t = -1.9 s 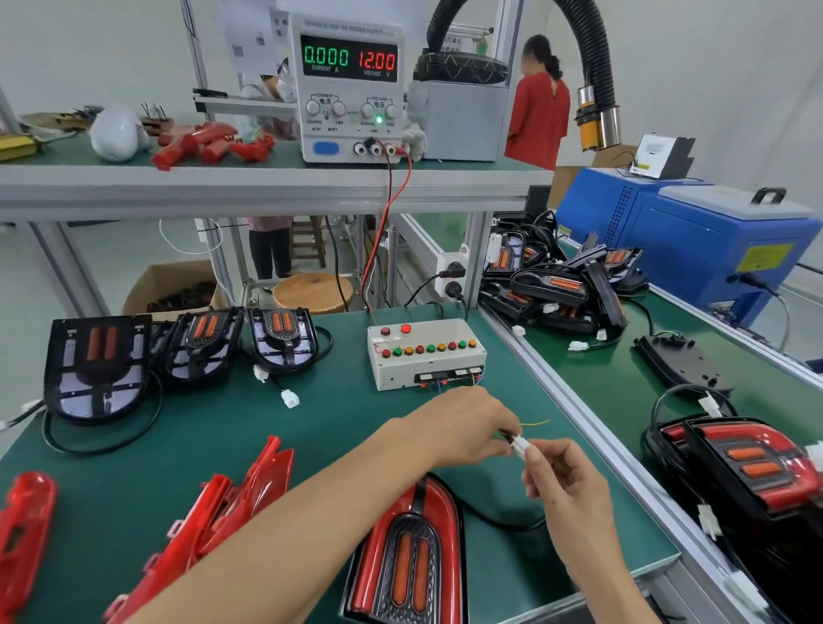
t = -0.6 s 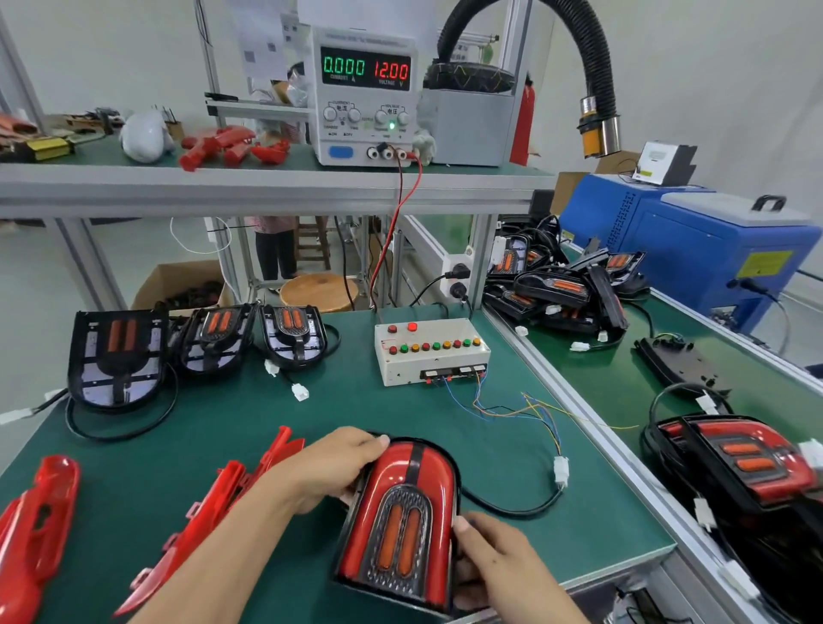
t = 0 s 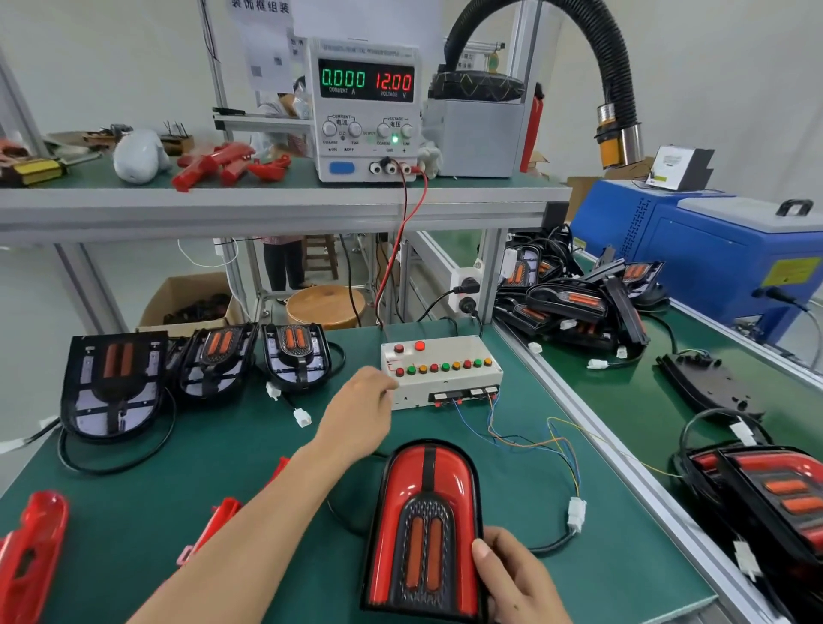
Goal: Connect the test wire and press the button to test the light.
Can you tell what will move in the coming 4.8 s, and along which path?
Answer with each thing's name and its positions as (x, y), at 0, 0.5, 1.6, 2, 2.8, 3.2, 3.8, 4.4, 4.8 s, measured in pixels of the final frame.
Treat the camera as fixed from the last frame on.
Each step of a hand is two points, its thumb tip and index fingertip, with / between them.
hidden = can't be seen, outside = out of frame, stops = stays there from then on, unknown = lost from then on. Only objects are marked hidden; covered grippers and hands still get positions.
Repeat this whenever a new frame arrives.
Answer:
red and black assembled tail light: (426, 534) (455, 498) (466, 482) (466, 482) (469, 481) (473, 478) (475, 478) (459, 491) (433, 532)
left hand: (385, 391)/(395, 383) (391, 400)/(407, 370) (390, 402)/(415, 361) (404, 395)/(422, 362) (422, 386)/(434, 356) (454, 384)/(480, 355) (472, 393)/(477, 364) (449, 373)/(478, 356) (458, 410)/(474, 403)
right hand: (467, 552)/(450, 550) (496, 529)/(481, 513) (503, 514)/(488, 502) (504, 513)/(492, 500) (505, 514)/(490, 503) (507, 518)/(489, 504) (509, 513)/(494, 502) (498, 515)/(481, 505) (475, 519)/(458, 525)

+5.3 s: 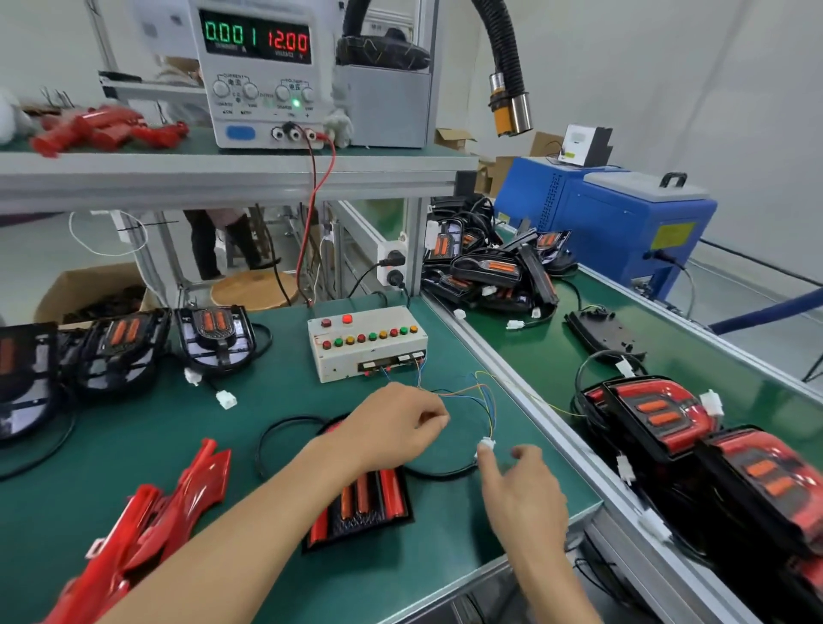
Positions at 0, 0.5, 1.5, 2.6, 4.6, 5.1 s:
red and black assembled tail light: (358, 495) (358, 495) (358, 495) (362, 476) hidden (347, 454)
test wires with white connector: (484, 421) (461, 393) (432, 357) (422, 413) stops
left hand: (443, 415)/(443, 425) (461, 399)/(455, 427) (440, 358)/(458, 378) (337, 492)/(321, 494) unknown
right hand: (484, 442)/(510, 458) (459, 425)/(470, 444) (426, 401)/(430, 416) (368, 575)/(364, 526) unknown

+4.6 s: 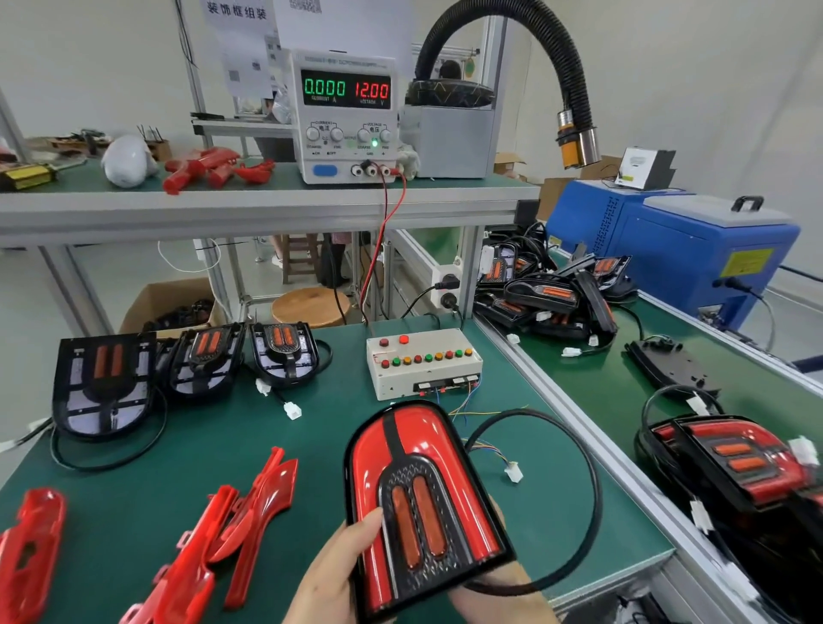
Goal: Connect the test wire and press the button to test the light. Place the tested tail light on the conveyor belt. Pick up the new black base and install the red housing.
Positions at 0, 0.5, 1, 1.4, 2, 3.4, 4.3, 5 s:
red and black assembled tail light: hidden (419, 473) (531, 517) (643, 502) outside outside outside hidden

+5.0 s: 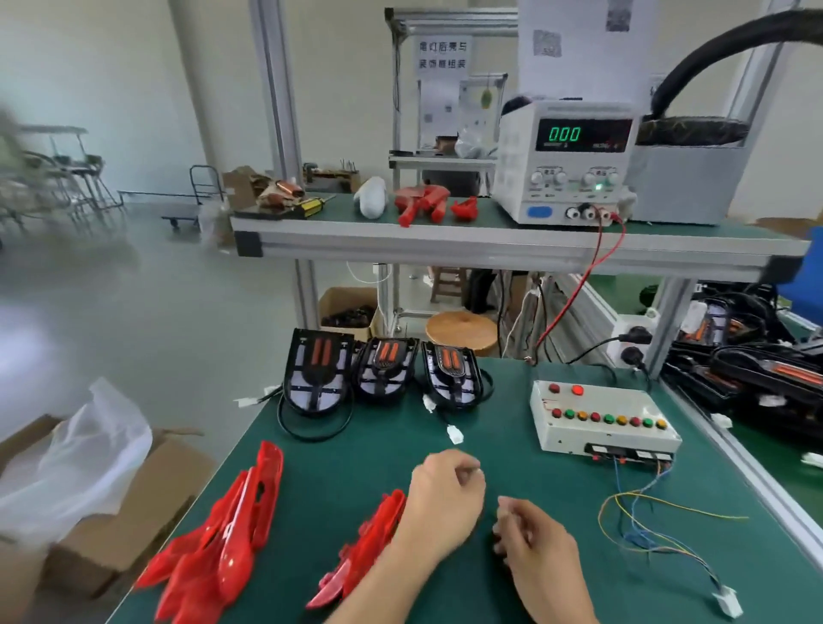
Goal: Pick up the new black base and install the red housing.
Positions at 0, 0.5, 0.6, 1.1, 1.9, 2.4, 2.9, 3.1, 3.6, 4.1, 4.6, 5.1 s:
black tail light base with cable: (318, 369) (318, 369) (318, 369) (328, 373) (464, 412) (561, 588) (562, 592) (564, 594) (561, 595) (572, 609) (577, 615) (579, 614)
curved red housing piece: (430, 531) (430, 531) (430, 531) (430, 531) (430, 531) (430, 531) (430, 531) (430, 531) (425, 548) (517, 470) (563, 537) (564, 559)
left hand: (470, 474)/(483, 476) (288, 376)/(250, 375) (291, 375)/(260, 381) (287, 383)/(290, 396) (433, 388)/(410, 415) (544, 546)/(505, 560) (452, 449)/(444, 466) (433, 498)/(416, 498) (465, 518)/(440, 490) (508, 433)/(488, 416) (487, 496)/(494, 515) (518, 542)/(510, 563)
right hand: (502, 518)/(491, 512) (493, 528)/(480, 518) (494, 525)/(480, 515) (477, 526)/(476, 515) (595, 500)/(560, 490) (628, 562)/(605, 580) (637, 564)/(615, 601) (633, 564)/(611, 596) (633, 564)/(616, 602) (645, 561)/(626, 551) (619, 557)/(615, 555) (611, 568)/(602, 559)

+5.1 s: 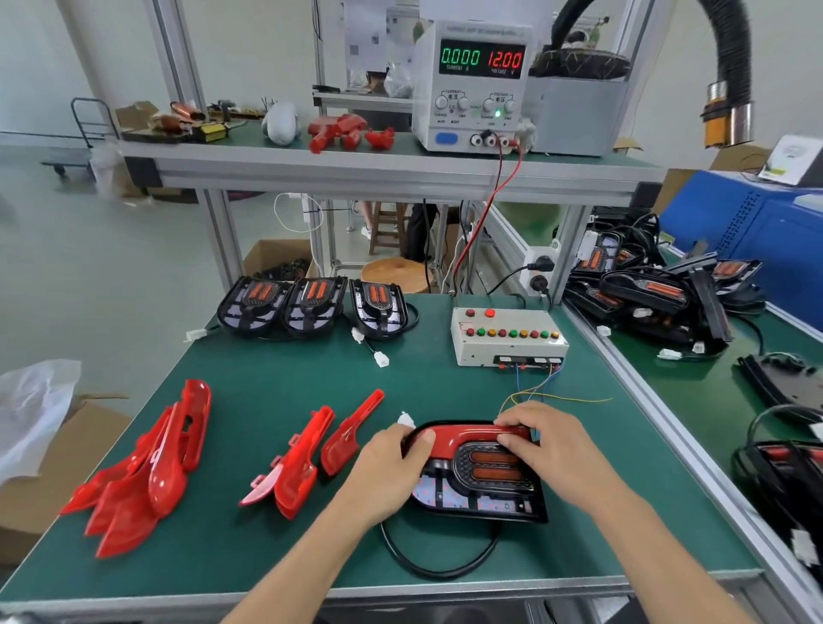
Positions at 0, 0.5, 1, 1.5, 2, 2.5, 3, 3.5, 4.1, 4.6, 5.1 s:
black tail light base with cable: (473, 472) (462, 466) stops
curved red housing piece: (465, 437) (456, 427) stops
left hand: (428, 429)/(423, 448) (431, 421)/(425, 415) (434, 425)/(428, 408) (414, 409)/(432, 407) (427, 429)/(428, 409) (422, 415)/(426, 417) (432, 419)/(427, 416) (429, 424)/(425, 416) (419, 410)/(429, 408) (420, 420)/(432, 430) (413, 410)/(426, 442)
right hand: (501, 439)/(494, 433) (500, 442)/(495, 422) (501, 443)/(489, 419) (503, 443)/(494, 421) (500, 443)/(491, 422) (497, 445)/(485, 425) (495, 444)/(487, 420) (503, 420)/(488, 417) (504, 425)/(490, 416) stops

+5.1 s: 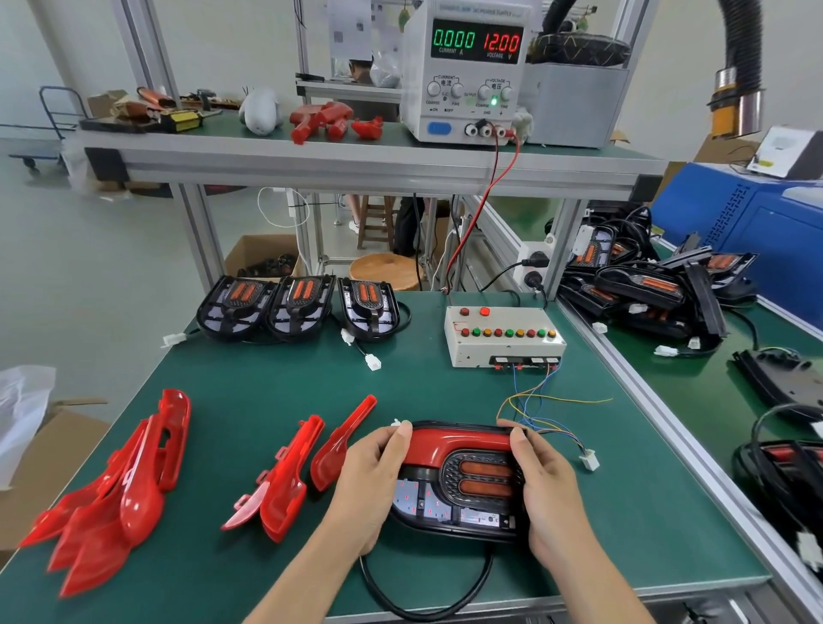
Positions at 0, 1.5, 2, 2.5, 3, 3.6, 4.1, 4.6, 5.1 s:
black tail light base with cable: (458, 481) (456, 471) (457, 474) (468, 476) (470, 477) (457, 474) (468, 470) (448, 457) (447, 459)
curved red housing piece: (453, 441) (454, 430) (456, 432) (464, 439) (461, 433) (457, 429) (470, 429) (459, 431) (460, 432)
left hand: (408, 420)/(423, 453) (411, 428)/(421, 436) (410, 429)/(415, 435) (421, 423)/(429, 427) (426, 425)/(433, 420) (401, 422)/(421, 416) (396, 412)/(412, 411) (354, 443)/(345, 431) (341, 445)/(341, 435)
right hand: (510, 430)/(493, 423) (517, 432)/(499, 422) (507, 419)/(504, 404) (425, 412)/(431, 419) (434, 400)/(437, 422) (512, 448)/(496, 428) (527, 462)/(509, 448) (503, 471)/(493, 459) (503, 472)/(492, 460)

